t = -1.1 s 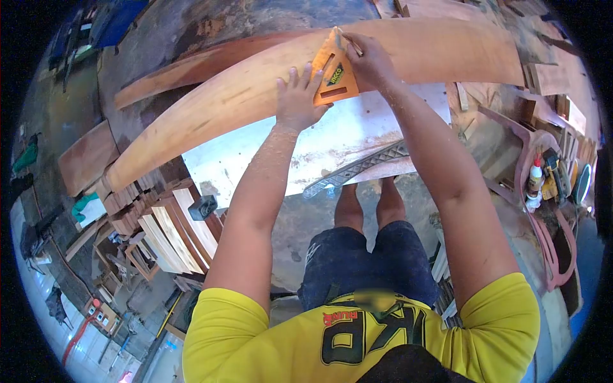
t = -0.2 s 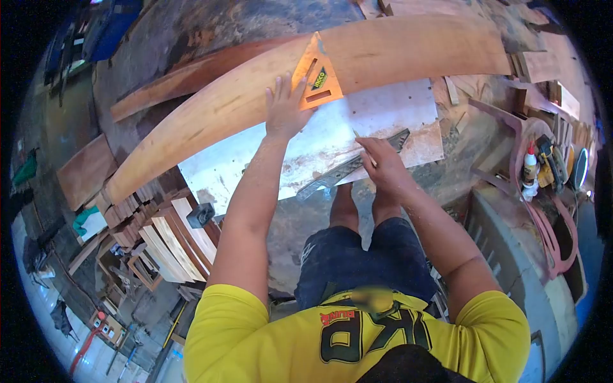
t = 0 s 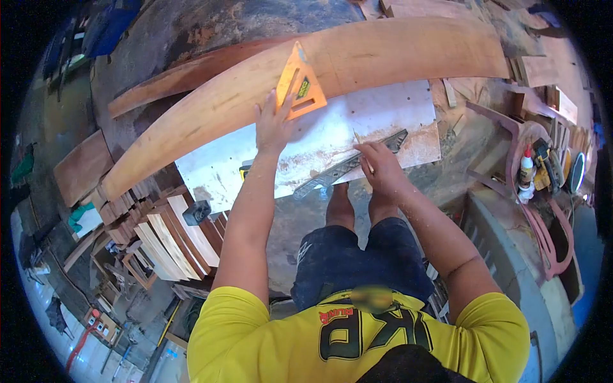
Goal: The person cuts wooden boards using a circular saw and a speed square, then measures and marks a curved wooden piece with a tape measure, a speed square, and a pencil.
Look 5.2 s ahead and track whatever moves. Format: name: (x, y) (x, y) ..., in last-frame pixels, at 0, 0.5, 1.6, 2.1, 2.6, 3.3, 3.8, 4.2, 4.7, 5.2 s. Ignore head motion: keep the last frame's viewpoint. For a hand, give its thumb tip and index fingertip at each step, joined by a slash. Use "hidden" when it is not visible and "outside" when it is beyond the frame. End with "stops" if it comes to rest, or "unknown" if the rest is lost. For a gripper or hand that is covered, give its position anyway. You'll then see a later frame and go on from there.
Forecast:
orange speed square: (300, 88) (276, 146) (281, 161) stops
pencil: (363, 151) (303, 141) hidden (311, 146) stops
long light wooden board: (278, 75) (278, 75) (332, 72) (334, 81) (356, 82) (345, 81) (336, 63) stops
yellow and black tape measure: (245, 172) (245, 172) (245, 172) (245, 172) (245, 172) (245, 172) (245, 172) (255, 169) (258, 167) (329, 138)
left hand: (296, 121)/(291, 96) (285, 177)/(272, 160) (348, 94)/(305, 89) (394, 106)/(351, 90) (473, 108)/(449, 78) (458, 111)/(449, 87) (288, 163)/(261, 163) (266, 170)/(250, 158) (268, 171)/(253, 160) (338, 142)/(323, 127)
right hand: (363, 160)/(360, 146) (320, 167)/(308, 147) (495, 50)/(492, 59) (507, 61)/(504, 70) (540, 66)/(538, 76) (517, 70)/(523, 57) (430, 116)/(427, 91) (346, 188)/(336, 166) (396, 164)/(396, 140) (468, 155)/(472, 139)

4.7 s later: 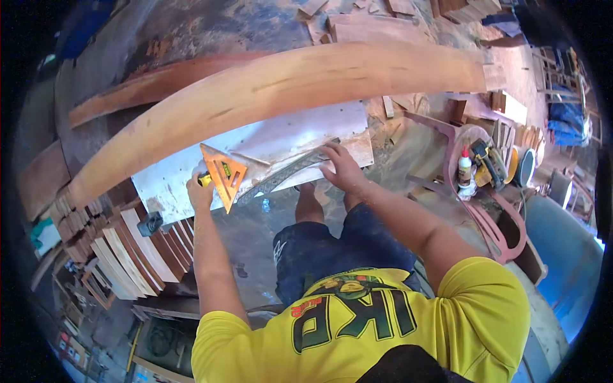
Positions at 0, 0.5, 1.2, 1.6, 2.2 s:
yellow and black tape measure: (203, 178) (265, 149) (352, 121) stops
left hand: (212, 182)/(199, 172) (272, 153)/(259, 139) (554, 183)/(544, 191) (530, 235)/(528, 228) (529, 213)/(527, 207)
right hand: (323, 169)/(323, 148) (396, 158)/(400, 143) (405, 171)/(403, 167) (404, 176)/(403, 173) (403, 175)/(402, 174)

